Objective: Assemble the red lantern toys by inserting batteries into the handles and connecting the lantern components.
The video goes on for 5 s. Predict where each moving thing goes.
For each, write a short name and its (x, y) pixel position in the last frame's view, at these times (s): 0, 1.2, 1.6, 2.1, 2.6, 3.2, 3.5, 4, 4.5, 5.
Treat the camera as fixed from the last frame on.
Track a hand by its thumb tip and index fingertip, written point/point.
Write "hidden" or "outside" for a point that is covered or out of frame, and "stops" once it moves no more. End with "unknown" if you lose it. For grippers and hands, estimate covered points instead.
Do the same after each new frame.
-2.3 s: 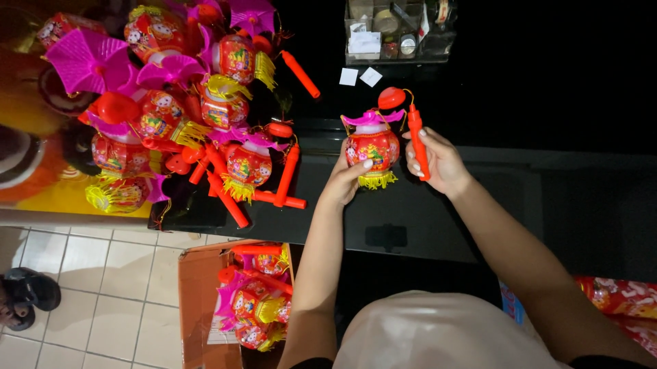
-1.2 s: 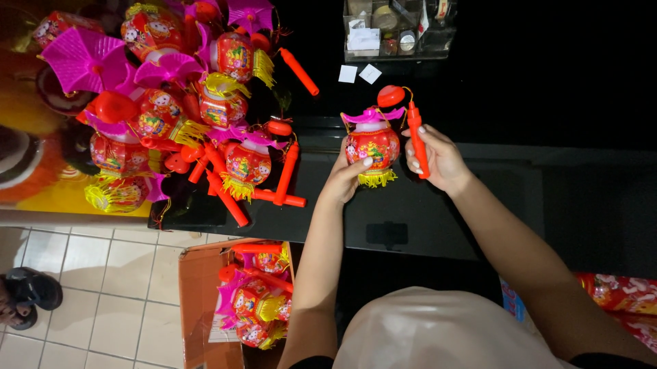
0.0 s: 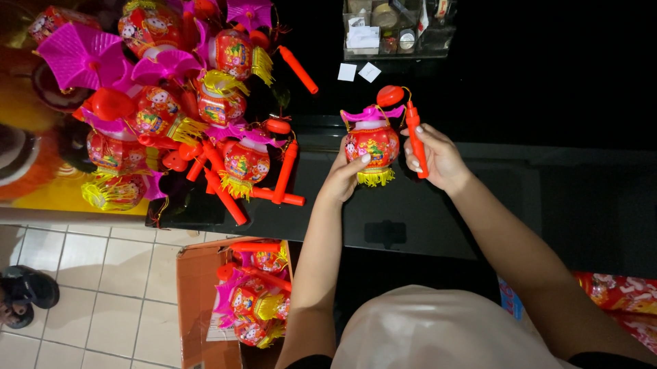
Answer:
red toy lantern with pink roof: (372, 146) (371, 145) (371, 145) (371, 145) (374, 147) (374, 147) (367, 142) (376, 151) (389, 182) (383, 167)
red lantern handle tube: (417, 140) (417, 140) (416, 140) (415, 141) (417, 142) (418, 141) (409, 142) (407, 150) (432, 150) (427, 153)
left hand: (368, 156)/(362, 132) (368, 157)/(362, 131) (369, 157)/(362, 132) (369, 157)/(363, 132) (370, 158)/(364, 134) (375, 163)/(358, 131) (349, 143)/(347, 127) (369, 158)/(372, 135) (379, 199)/(396, 196) (372, 173)/(365, 142)
right hand: (417, 129)/(406, 132) (417, 129)/(405, 132) (417, 129)/(405, 132) (416, 129)/(404, 131) (417, 128)/(405, 132) (419, 126)/(405, 131) (408, 130)/(397, 129) (402, 140)/(399, 135) (447, 184)/(439, 175) (425, 145)/(425, 137)

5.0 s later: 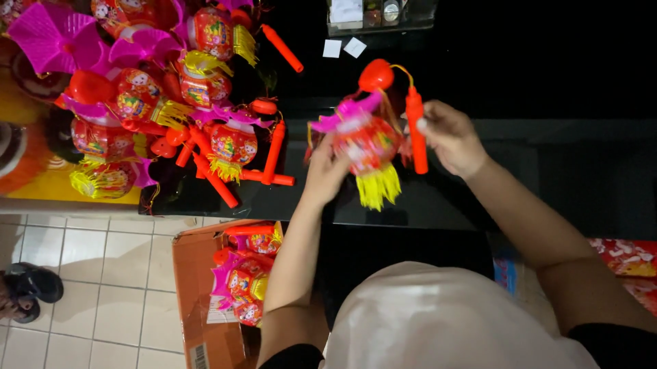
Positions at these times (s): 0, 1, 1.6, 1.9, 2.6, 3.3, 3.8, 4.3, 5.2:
red toy lantern with pink roof: (365, 144) (373, 134) (368, 144) (339, 147) (308, 151) stops
red lantern handle tube: (417, 131) (409, 133) (410, 133) (407, 135) (413, 132) (406, 120) stops
left hand: (361, 154)/(353, 124) (365, 143)/(356, 129) (372, 159)/(352, 128) (354, 162)/(319, 139) (407, 114)/(411, 99) (391, 113)/(395, 98) (386, 109)/(391, 95) stops
right hand: (414, 124)/(414, 115) (415, 124)/(398, 114) (415, 121)/(395, 117) (410, 124)/(396, 125) (411, 126)/(408, 124) (420, 127)/(414, 124) (422, 123)/(426, 138) (429, 116)/(431, 137) (423, 125)/(417, 124)

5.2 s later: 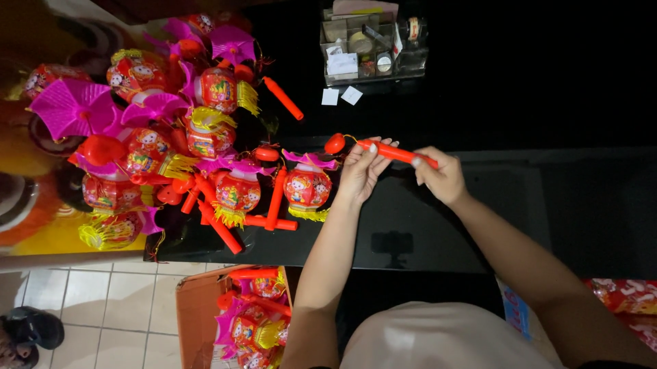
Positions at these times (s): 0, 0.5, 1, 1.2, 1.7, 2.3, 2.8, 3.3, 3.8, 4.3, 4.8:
red lantern handle tube: (398, 155) (398, 158) (395, 153) (394, 156) (379, 184) (374, 155) (413, 106) (379, 154) (389, 123) (418, 122) (398, 157)
blue and white battery: hidden hidden hidden hidden (364, 153) (367, 164) (370, 153) (372, 159) (383, 127) (375, 126) (375, 126)
blue and white battery: hidden hidden hidden hidden hidden hidden (378, 157) (380, 164) (389, 132) stops
left hand: (375, 145)/(380, 136) (372, 140)/(382, 140) (372, 141)/(380, 135) (366, 138)/(376, 138) (353, 138)/(368, 137) (369, 140)/(380, 140) (369, 133)/(384, 135) (362, 137)/(377, 133) (363, 137)/(372, 131) (368, 138)/(369, 127) (370, 143)/(372, 137)
right hand: (415, 159)/(409, 158) (406, 165)/(407, 155) (412, 159)/(407, 153) (407, 164)/(407, 154) (387, 194)/(381, 195) (367, 150)/(371, 144) (413, 104)/(409, 107) (372, 165)/(377, 148) (381, 133)/(388, 115) (406, 117)/(408, 111) (397, 166)/(396, 159)

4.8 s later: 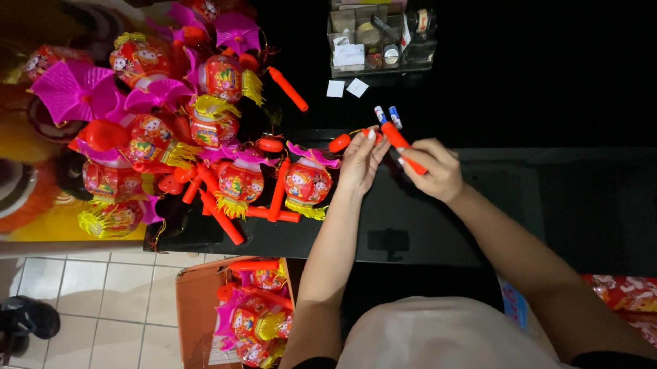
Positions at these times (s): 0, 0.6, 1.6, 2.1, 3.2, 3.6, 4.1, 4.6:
red lantern handle tube: (403, 148) (395, 155) (399, 153) (393, 149) (390, 153) (385, 147) stops
left hand: (375, 133)/(377, 127) (368, 132)/(371, 127) (374, 136)/(373, 126) (375, 137)/(372, 124) (371, 136)/(369, 120) stops
right hand: (402, 157)/(402, 150) (401, 162)/(402, 165) (398, 158)/(404, 146) (400, 158)/(399, 159) (390, 176)/(397, 152) (392, 161)/(392, 144) (392, 165)/(391, 149) (397, 154)/(396, 166)

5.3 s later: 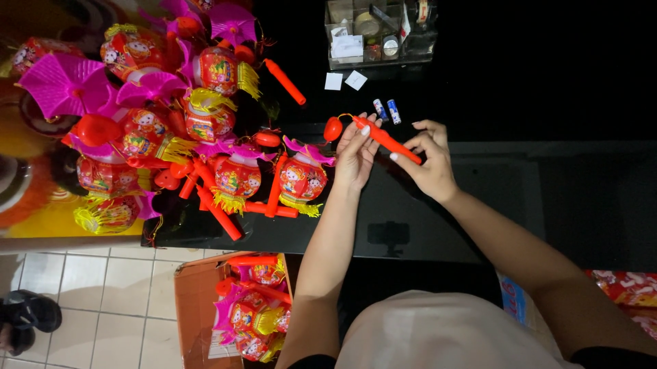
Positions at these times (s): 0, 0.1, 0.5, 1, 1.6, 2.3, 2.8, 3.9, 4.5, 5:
red toy lantern with pink roof: (303, 178) (303, 178) (303, 178) (303, 178) (307, 167) (400, 172) (371, 167) (245, 254) (247, 259) hidden
red lantern handle tube: (391, 144) (389, 143) (390, 144) (381, 141) (373, 176) (351, 188) (345, 184) (219, 264) hidden hidden
red toy lantern with pink roof and handle: (237, 177) (237, 177) (237, 177) (237, 177) (237, 177) (237, 177) (237, 177) (237, 177) (237, 177) (287, 97)
left hand: (370, 130)/(365, 114) (369, 130)/(366, 115) (370, 130)/(366, 115) (369, 130)/(366, 115) (367, 145)/(373, 129) (367, 176)/(368, 152) (333, 160)/(330, 139) (253, 252)/(207, 265) (276, 166)/(270, 158) (229, 149)/(213, 139)
right hand: (393, 155)/(406, 147) (395, 153)/(403, 149) (394, 153)/(401, 147) (393, 155)/(392, 155) (392, 160)/(386, 141) (399, 156)/(397, 123) (392, 145)/(379, 130) (261, 252)/(272, 243) (310, 243)/(309, 242) (352, 197)/(349, 175)

